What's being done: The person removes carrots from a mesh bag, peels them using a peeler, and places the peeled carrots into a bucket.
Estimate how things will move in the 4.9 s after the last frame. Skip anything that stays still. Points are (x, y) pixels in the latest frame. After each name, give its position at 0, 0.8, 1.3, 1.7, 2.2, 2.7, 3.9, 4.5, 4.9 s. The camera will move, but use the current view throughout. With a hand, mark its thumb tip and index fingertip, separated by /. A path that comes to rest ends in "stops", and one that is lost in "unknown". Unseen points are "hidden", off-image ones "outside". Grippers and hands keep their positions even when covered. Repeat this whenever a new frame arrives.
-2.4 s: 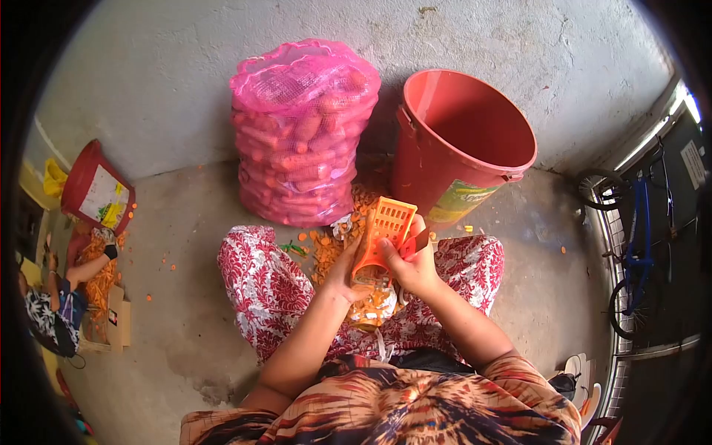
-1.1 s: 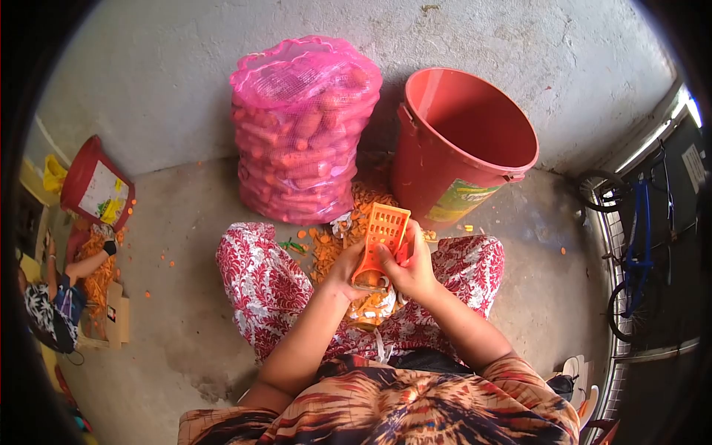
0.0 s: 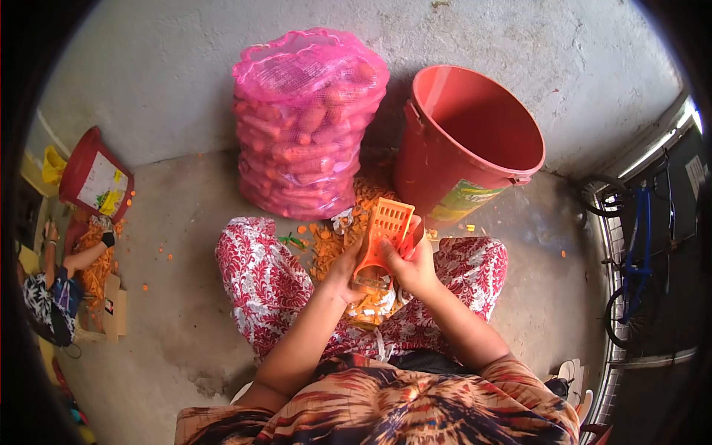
orange plastic peeler: (385, 236) (442, 178) (385, 238) (405, 215) (399, 220) (389, 238) (390, 243) (435, 190) (426, 193)
small red-handled knife: (412, 235) (410, 241) (410, 245) (428, 221) (428, 226) (412, 246) (418, 254) (449, 201) (444, 204)
long tapered carrot: (370, 275) (383, 272) (372, 277) (378, 274) (367, 253) (372, 257) (375, 260) (383, 267) (375, 266)
left hand: (364, 235)/(385, 240) (375, 255)/(396, 273) (368, 237)/(388, 238) (374, 248)/(390, 260) (356, 237)/(376, 240) (366, 236)/(388, 241) (374, 234)/(395, 235) (377, 248)/(396, 261) (367, 246)/(388, 258)
right hand: (382, 241)/(392, 220) (442, 179)/(458, 171) (382, 246)/(392, 224) (405, 220)/(417, 205) (396, 227)/(407, 207) (385, 243)/(398, 222) (388, 251)/(398, 225) (431, 195)/(443, 185) (422, 202)/(431, 190)

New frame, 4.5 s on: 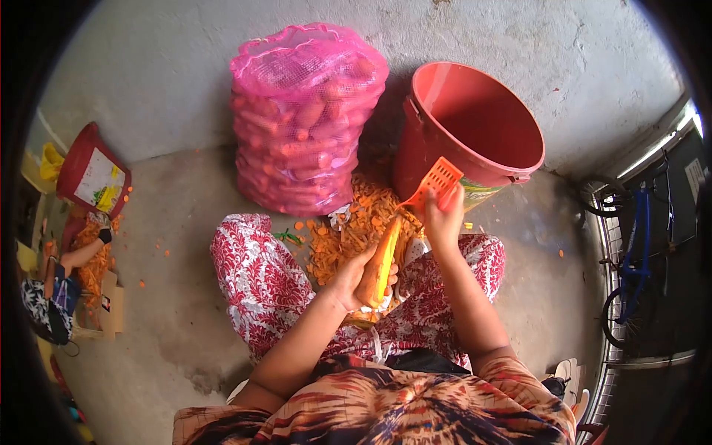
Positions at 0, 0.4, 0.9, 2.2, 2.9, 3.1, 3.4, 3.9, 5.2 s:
orange plastic peeler: (434, 187) (424, 190) (382, 241) (444, 187) (384, 242) (383, 242) (375, 238) (430, 189) (378, 246)
small red-handled knife: (447, 198) (442, 201) (408, 241) (461, 197) (416, 242) (409, 237) (400, 231) (443, 202) (386, 233)
long tapered carrot: (379, 265) (371, 263) (369, 276) (379, 272) (370, 268) (373, 269) (367, 268) (359, 258) (344, 225)
left hand: (374, 245)/(393, 259) (364, 243)/(385, 256) (373, 240)/(389, 242) (370, 258)/(390, 269) (369, 237)/(390, 240) (364, 236)/(385, 240) (354, 235)/(376, 243) (360, 254)/(369, 261) (346, 245)/(332, 236)
right hand: (429, 192)/(442, 183) (420, 199)/(429, 187) (380, 245)/(393, 224) (446, 189)/(457, 185) (386, 245)/(399, 225) (383, 244)/(394, 227) (379, 236)/(391, 222) (427, 192)/(437, 184) (383, 249)/(380, 238)

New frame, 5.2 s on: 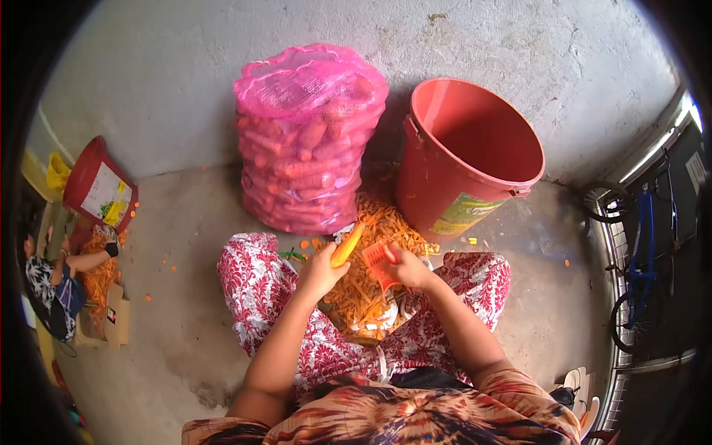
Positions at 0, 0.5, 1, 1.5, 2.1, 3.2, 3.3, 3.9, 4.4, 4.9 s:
orange plastic peeler: (380, 265) (378, 268) (386, 293) (369, 293) (372, 259) (369, 277) (368, 278) (367, 279) (369, 281) (370, 285)
small red-handled knife: (388, 253) (381, 253) (378, 286) hidden hidden (368, 254) (368, 256) (368, 260) stops
long tapered carrot: (347, 245) (350, 258) (341, 255) (368, 272) (373, 280) (345, 247) (347, 248) (348, 254) (340, 269) (340, 271)
left hand: (349, 265)/(335, 256) (352, 271)/(341, 264) (355, 260)/(352, 256) (380, 277)/(377, 263) (369, 283)/(368, 282) (359, 259)/(356, 245) (360, 260)/(356, 249) (355, 266)/(352, 256) (354, 276)/(353, 272) (352, 280)/(349, 275)
right hand: (385, 268)/(382, 257) (380, 267)/(380, 260) (381, 293)/(388, 294) (363, 276)/(358, 266) (377, 263)/(369, 252) (370, 270)/(367, 257) (370, 271)/(366, 257) (366, 271)/(368, 263) stops

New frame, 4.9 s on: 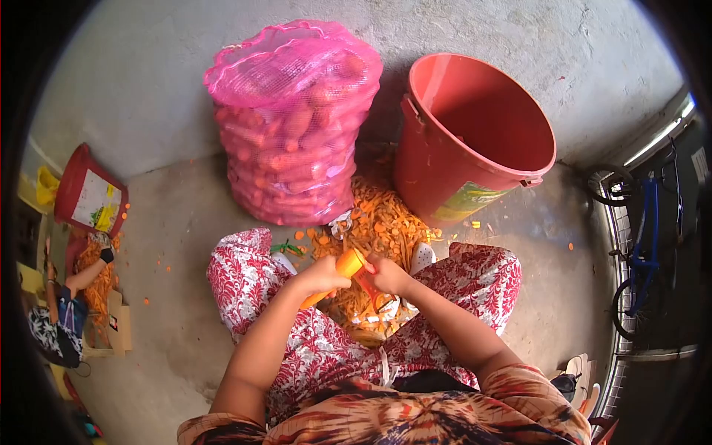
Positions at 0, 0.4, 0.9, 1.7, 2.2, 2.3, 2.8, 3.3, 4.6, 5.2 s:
orange plastic peeler: (369, 285) (366, 266) (367, 284) (362, 271) (352, 270) (351, 268) (355, 253) (356, 256) (407, 228) (374, 234)
small red-handled knife: (366, 264) (367, 260) (354, 277) (344, 262) (339, 262) (340, 259) (343, 246) (345, 249) (422, 221) (402, 224)
long tapered carrot: (336, 275) (357, 294) (412, 193) hidden hidden hidden hidden hidden hidden hidden
left hand: (349, 284)/(346, 279) (371, 309)/(372, 298) (410, 214)/(424, 203) (292, 58)/(287, 67) (307, 85)/(305, 90) (308, 84)/(305, 93) (286, 81)/(284, 81) (291, 88)/(287, 85) (334, 246)/(349, 234) (346, 245)/(361, 244)
right hand: (368, 274)/(367, 266) (368, 271)/(370, 270) (372, 290)/(363, 287) (361, 268)/(359, 265) (353, 265)/(354, 265) (353, 264)/(354, 263) (347, 246)/(354, 247) (352, 254)/(355, 249) (411, 226)/(413, 224) (379, 225)/(382, 218)

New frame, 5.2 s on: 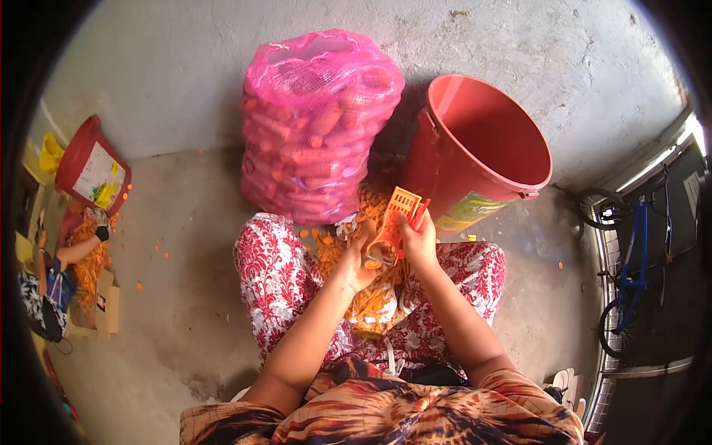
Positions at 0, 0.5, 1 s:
orange plastic peeler: (395, 222) (387, 227) (451, 191)
small red-handled knife: (421, 215) (415, 219) (469, 194)
thick carrot: (368, 245) (371, 250) (384, 257)
left hand: (367, 232)/(380, 233) (363, 233)/(381, 235) (374, 242)/(391, 250)
right hand: (400, 214)/(403, 209) (393, 219)/(396, 215) (456, 187)/(461, 192)

